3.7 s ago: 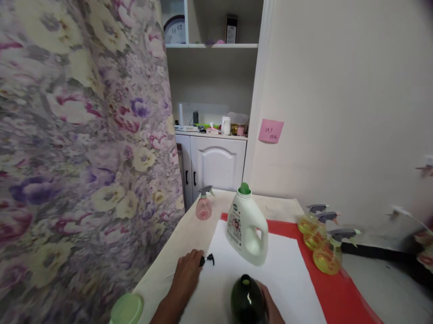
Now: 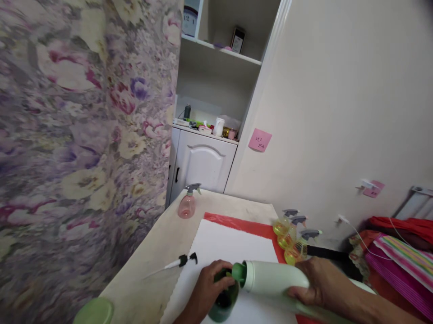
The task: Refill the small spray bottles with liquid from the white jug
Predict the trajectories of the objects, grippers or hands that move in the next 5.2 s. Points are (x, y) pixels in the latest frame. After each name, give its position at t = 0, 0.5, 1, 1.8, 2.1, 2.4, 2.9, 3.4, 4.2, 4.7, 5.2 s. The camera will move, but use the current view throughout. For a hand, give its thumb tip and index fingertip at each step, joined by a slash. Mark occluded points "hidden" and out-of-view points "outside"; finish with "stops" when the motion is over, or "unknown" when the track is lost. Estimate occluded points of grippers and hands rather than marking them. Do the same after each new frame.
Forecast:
white detergent jug with green spout: (298, 289) (300, 287) (301, 287) (302, 282) stops
right hand: (290, 292)/(297, 288) (288, 290)/(300, 286) (289, 288)/(301, 284) (291, 286)/(300, 280) stops

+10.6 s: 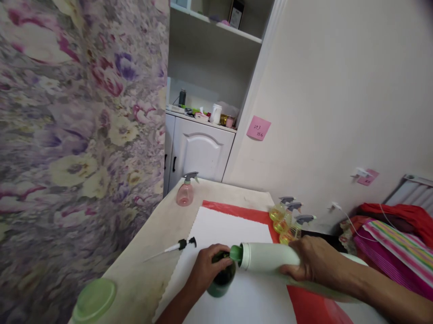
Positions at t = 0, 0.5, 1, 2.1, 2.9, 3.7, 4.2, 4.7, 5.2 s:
white detergent jug with green spout: (296, 266) (285, 276) hidden (234, 213) stops
dark green bottle: (221, 274) (221, 274) (222, 270) (221, 269) (244, 286) (242, 286) (246, 287) (250, 293) (261, 304)
black pump head with white tube: (183, 244) (183, 244) (183, 244) (174, 247) (186, 236) (242, 245) (251, 261) (254, 267) (267, 272)
left hand: (230, 261)/(233, 255) (229, 260)/(232, 254) (227, 264)/(231, 255) (200, 239)/(205, 237) (183, 242)/(186, 236) (262, 250)/(246, 237) (267, 269)/(256, 256) (273, 279)/(260, 263) (284, 286)/(269, 263)
right hand: (283, 267)/(297, 265) (285, 268)/(295, 274) unknown

